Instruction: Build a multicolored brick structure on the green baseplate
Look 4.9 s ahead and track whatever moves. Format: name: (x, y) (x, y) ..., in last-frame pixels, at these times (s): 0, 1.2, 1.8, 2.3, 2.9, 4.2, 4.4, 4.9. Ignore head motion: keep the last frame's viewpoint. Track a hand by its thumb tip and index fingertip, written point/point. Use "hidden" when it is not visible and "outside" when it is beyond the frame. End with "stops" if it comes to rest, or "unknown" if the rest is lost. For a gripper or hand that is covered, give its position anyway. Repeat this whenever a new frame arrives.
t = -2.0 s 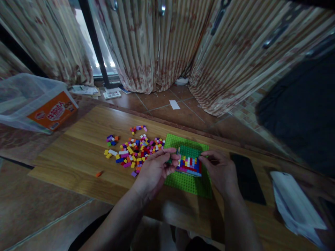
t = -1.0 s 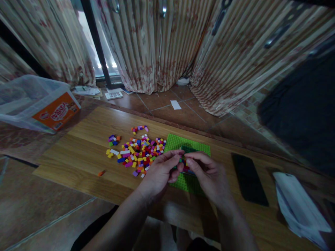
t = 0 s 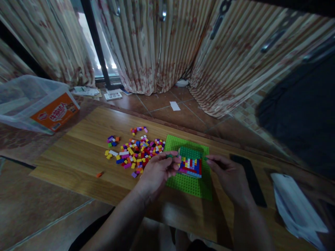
small dark green brick: hidden hidden (174, 171) (205, 157) (200, 159) hidden hidden hidden
small dark green brick: hidden hidden hidden hidden hidden (182, 159) (214, 156) (202, 160)
left hand: (175, 160)/(178, 154) (175, 156)/(181, 156) (183, 164)/(187, 160) (172, 157)/(175, 152) (175, 164)/(179, 156) (173, 147)/(185, 151) (168, 147)/(171, 149) (183, 158)/(180, 153)
right hand: (207, 161)/(206, 158) (201, 159)/(204, 158) (181, 165)/(177, 163) (208, 160)/(208, 158) (199, 160)/(201, 160) (188, 161)/(184, 161) (215, 158)/(214, 157) (204, 162)/(202, 162)

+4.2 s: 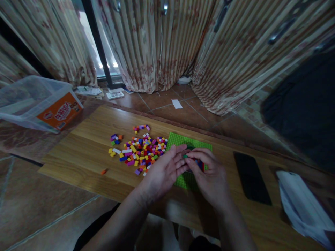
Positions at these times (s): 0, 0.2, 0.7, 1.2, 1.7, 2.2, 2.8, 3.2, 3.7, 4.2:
small dark green brick: (185, 156) (217, 153) (205, 157) (206, 157) hidden hidden hidden hidden hidden hidden
left hand: (176, 144)/(188, 148) (170, 145)/(174, 147) (185, 156)/(182, 150) (189, 160)/(185, 150) (189, 159)/(184, 149) (178, 154)/(175, 148) (99, 153)/(101, 152) (112, 168)/(112, 156) (126, 164)/(129, 148) (110, 131)/(115, 127)
right hand: (190, 159)/(187, 158) (219, 155)/(217, 154) (206, 159)/(205, 159) (208, 156)/(208, 155) (203, 153)/(203, 155) (208, 155)/(207, 157) (148, 179)/(150, 172) (154, 171)/(156, 167) (154, 162)/(156, 159) (133, 128)/(132, 126)

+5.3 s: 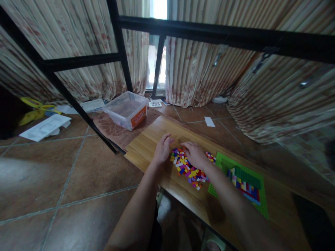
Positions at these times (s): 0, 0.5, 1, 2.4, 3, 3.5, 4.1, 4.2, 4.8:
small lime green brick: hidden hidden hidden hidden (221, 170) (266, 183) (250, 181) (249, 181) (247, 181)
left hand: (168, 139)/(171, 135) (170, 150)/(172, 148) (171, 157)/(173, 156) (173, 157)/(175, 156) (177, 154)/(178, 153) (242, 169)/(247, 170) (236, 175)/(236, 172) (235, 176)/(237, 173) (240, 180)/(240, 177)
right hand: (186, 149)/(180, 146) (218, 212)/(208, 202) (267, 238)/(248, 223) (206, 169)/(203, 167) (223, 172)/(218, 171) (274, 187)/(266, 182) (257, 184)/(250, 182) (255, 183)/(249, 182) (252, 181)/(248, 181)

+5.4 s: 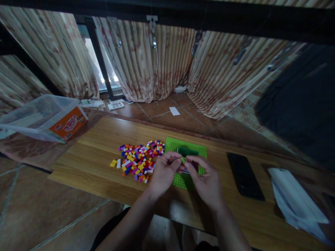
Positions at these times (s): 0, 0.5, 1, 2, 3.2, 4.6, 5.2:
small lime green brick: (183, 160) (183, 160) (192, 158) (188, 160) (191, 160) (191, 160) hidden
left hand: (184, 160)/(182, 158) (185, 160)/(184, 158) (176, 154)/(178, 159) (184, 169)/(187, 160) (152, 151)/(158, 144) (151, 151)/(154, 153) (181, 163)/(182, 161)
right hand: (188, 163)/(186, 159) (187, 164)/(183, 161) (195, 162)/(193, 160) (189, 160)/(191, 160) (198, 157)/(199, 156) (200, 157)/(200, 155) (183, 162)/(180, 158)

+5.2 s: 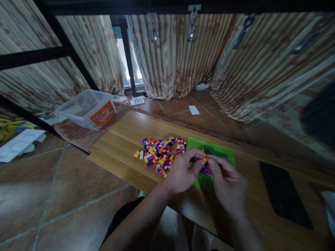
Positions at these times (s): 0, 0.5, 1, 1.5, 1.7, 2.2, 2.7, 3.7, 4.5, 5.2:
small orange brick: (206, 159) (208, 156) (237, 157) (221, 161) (220, 161) (221, 161) (221, 161) (221, 161) hidden hidden
small orange brick: hidden hidden hidden hidden hidden hidden hidden hidden (211, 159) (203, 160)
left hand: (206, 163)/(208, 161) (191, 153)/(192, 155) (171, 146)/(174, 147) (173, 146)/(174, 146) (173, 146)/(174, 147) (171, 146)/(174, 147) (173, 153)/(177, 154) (186, 151)/(188, 152) (216, 164)/(212, 161) (209, 166)/(214, 163)
right hand: (209, 163)/(205, 158) (208, 160)/(206, 158) (236, 160)/(237, 157) (223, 164)/(220, 161) (222, 163)/(219, 161) (221, 162)/(221, 160) (223, 162)/(221, 161) (223, 159)/(226, 162) (214, 164)/(210, 160) (210, 165)/(204, 159)

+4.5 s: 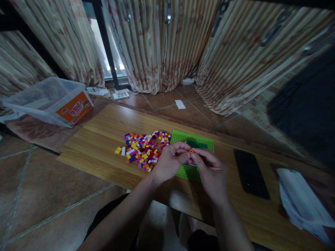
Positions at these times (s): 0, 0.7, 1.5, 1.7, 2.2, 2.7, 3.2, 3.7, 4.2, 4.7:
small orange brick: (191, 151) (184, 152) (208, 148) (205, 150) (200, 152) (205, 153) (201, 153) hidden hidden hidden
left hand: (195, 155)/(192, 152) (190, 157)/(194, 154) (179, 149)/(182, 145) (177, 149)/(180, 146) (179, 151)/(181, 148) (177, 150)/(179, 146) (172, 146)/(173, 145) (153, 146)/(157, 147) (162, 145)/(164, 144) (158, 149)/(162, 147)
right hand: (194, 155)/(190, 152) (191, 156)/(185, 151) (210, 151)/(209, 148) (208, 153)/(204, 151) (201, 152)/(201, 153) (206, 151)/(205, 153) (201, 150)/(203, 155) (208, 149)/(207, 153) (205, 150)/(205, 154) (202, 150)/(201, 154)

